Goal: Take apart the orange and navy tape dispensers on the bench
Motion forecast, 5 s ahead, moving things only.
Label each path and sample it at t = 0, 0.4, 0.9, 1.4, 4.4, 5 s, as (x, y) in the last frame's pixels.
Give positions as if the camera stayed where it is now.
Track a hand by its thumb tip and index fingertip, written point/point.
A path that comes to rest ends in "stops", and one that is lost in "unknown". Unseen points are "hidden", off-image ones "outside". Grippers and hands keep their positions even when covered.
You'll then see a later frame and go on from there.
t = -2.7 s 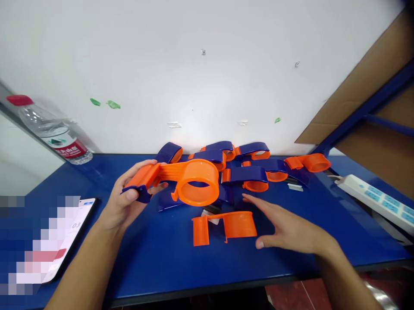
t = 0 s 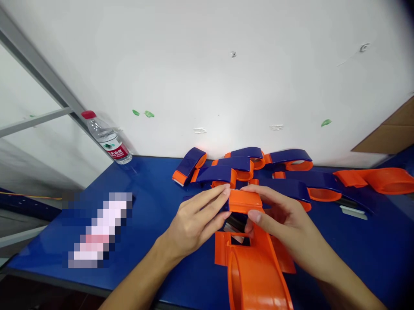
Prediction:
orange tape dispenser body: (256, 258) (260, 262) (264, 264) (263, 265) (254, 252) (263, 240)
small navy side cap: (226, 203) (226, 208) (227, 209) (226, 209) (219, 210) (209, 204)
left hand: (223, 214)/(235, 193) (227, 219)/(238, 199) (230, 220)/(237, 201) (227, 217)/(232, 201) (225, 222)/(230, 199) (211, 210)/(216, 198)
right hand: (245, 210)/(239, 191) (246, 213)/(238, 192) (248, 212)/(240, 195) (248, 211)/(239, 192) (243, 222)/(237, 201) (253, 208)/(250, 193)

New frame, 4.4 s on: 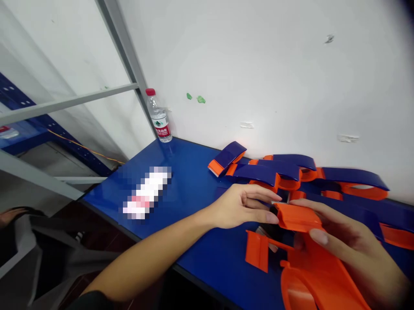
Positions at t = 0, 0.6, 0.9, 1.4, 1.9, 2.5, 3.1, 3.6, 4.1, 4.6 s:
orange tape dispenser body: (314, 267) (320, 257) (322, 270) (325, 291) (335, 300) (346, 299) (360, 294) (379, 291) (397, 294) (388, 300)
small navy side cap: (270, 209) (257, 201) (227, 203) hidden hidden hidden hidden hidden (219, 207) (219, 207)
black roller: (276, 210) (274, 204) (242, 208) (235, 215) (233, 213) hidden hidden hidden (231, 212) (231, 212)
serrated metal blade: hidden hidden hidden (274, 216) (278, 217) (279, 219) (280, 217) (277, 233) (216, 225) (217, 223)
left hand: (285, 225)/(285, 202) (264, 207)/(268, 197) (235, 210)/(236, 207) (228, 224)/(233, 221) (228, 220)/(231, 212) (293, 214)/(269, 227) (286, 214)/(272, 235) (285, 224)/(272, 245) (218, 219)/(215, 228) (215, 220)/(216, 224)
right hand: (302, 231)/(291, 206) (314, 220)/(306, 203) (312, 227)/(301, 201) (305, 241)/(285, 213) (309, 246)/(288, 209) (310, 249)/(287, 208) (313, 230)/(296, 223) (331, 223)/(307, 212) (346, 213)/(324, 205) (335, 224)/(307, 208)

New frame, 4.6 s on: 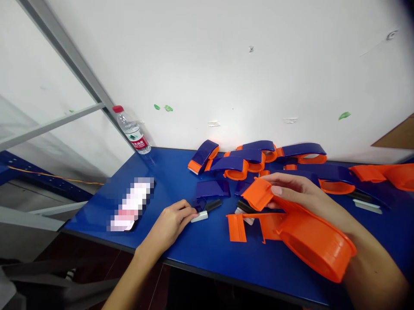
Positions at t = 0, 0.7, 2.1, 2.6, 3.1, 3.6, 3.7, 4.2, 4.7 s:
orange tape dispenser body: (304, 228) (229, 195) (210, 183) stops
curved navy cover: (243, 187) hidden (249, 190) (254, 190) (256, 190) (257, 191) (260, 189) (344, 214) (413, 237)
left hand: (196, 213)/(199, 217) (202, 208)/(197, 172) (194, 195)/(192, 176) (194, 199)/(193, 175) (195, 200)/(195, 178) (194, 195)/(192, 176) (199, 196)/(200, 182) (260, 241)/(261, 198) (277, 237)/(282, 206)
right hand: (268, 187)/(257, 181) (195, 187)/(197, 182) (262, 204)/(253, 184) (265, 205)/(258, 190) (266, 206)/(261, 192) (268, 203)/(266, 193) (271, 202)/(267, 191) (356, 234)/(356, 214) outside

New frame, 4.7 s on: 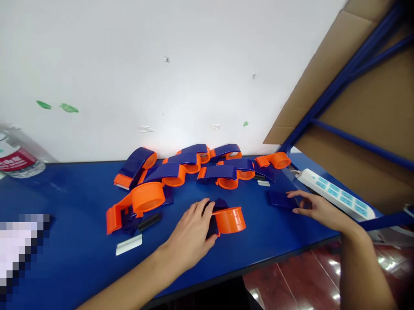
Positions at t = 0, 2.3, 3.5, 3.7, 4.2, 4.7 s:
orange tape dispenser body: (224, 221) (257, 198) (270, 197) stops
curved navy cover: (282, 200) hidden (294, 194) (294, 194) (294, 194) hidden
black roller: (185, 213) (185, 213) (234, 200) (237, 198) (240, 198) hidden
left hand: (212, 235)/(214, 204) (159, 250)/(169, 243) (160, 252)/(165, 241) (160, 251)/(165, 241) (158, 248)/(165, 242) (119, 219)/(124, 211)
right hand: (291, 208)/(286, 198) (261, 188)/(253, 190) (242, 202)/(237, 201) (245, 201)/(240, 198) (242, 201)/(242, 189) (217, 206)/(211, 195)

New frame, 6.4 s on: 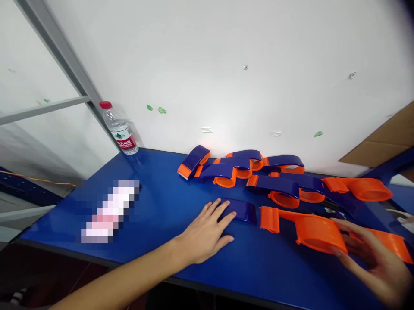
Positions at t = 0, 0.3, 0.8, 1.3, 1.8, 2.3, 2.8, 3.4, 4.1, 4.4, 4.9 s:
orange tape dispenser body: hidden hidden (278, 206) (243, 202) (248, 203) (255, 191) stops
curved navy cover: (238, 211) (263, 216) (286, 220) (286, 220) (286, 220) (286, 220) (286, 220) (286, 220) hidden hidden hidden
orange and navy tape dispenser: (194, 162) (194, 162) (194, 162) (194, 162) (194, 160) (194, 160) (194, 160) (190, 145) (264, 200) (261, 204) (258, 209)
left hand: (232, 239)/(238, 214) (262, 246)/(263, 220) (274, 263)/(275, 251) (189, 168)/(183, 155) (192, 176)/(184, 159) (191, 175)/(185, 158) (191, 175)/(186, 159) (186, 163)/(177, 147) (232, 212)/(239, 178) (232, 216)/(236, 186) (233, 225)/(240, 200)

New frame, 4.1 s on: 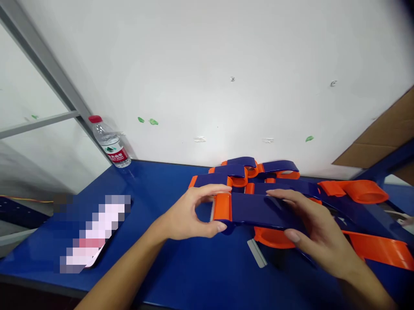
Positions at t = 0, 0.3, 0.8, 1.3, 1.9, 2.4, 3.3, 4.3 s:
orange and navy tape dispenser: (259, 214) (256, 218) (254, 224) (242, 220) (239, 220) (238, 221) (238, 221) (236, 223)
left hand: (226, 230)/(232, 191) (226, 233)/(230, 198) (229, 243)/(235, 214) (234, 243)/(235, 218) (235, 247)/(238, 219) (236, 247)/(237, 220) (238, 246)/(232, 228) (239, 254)/(233, 229)
right hand: (280, 225)/(270, 192) (277, 236)/(263, 204) (272, 237)/(257, 210) (256, 242)/(238, 229) (252, 236)/(240, 226) (255, 235)/(241, 226) (255, 233)/(240, 225) (260, 239)/(238, 228)

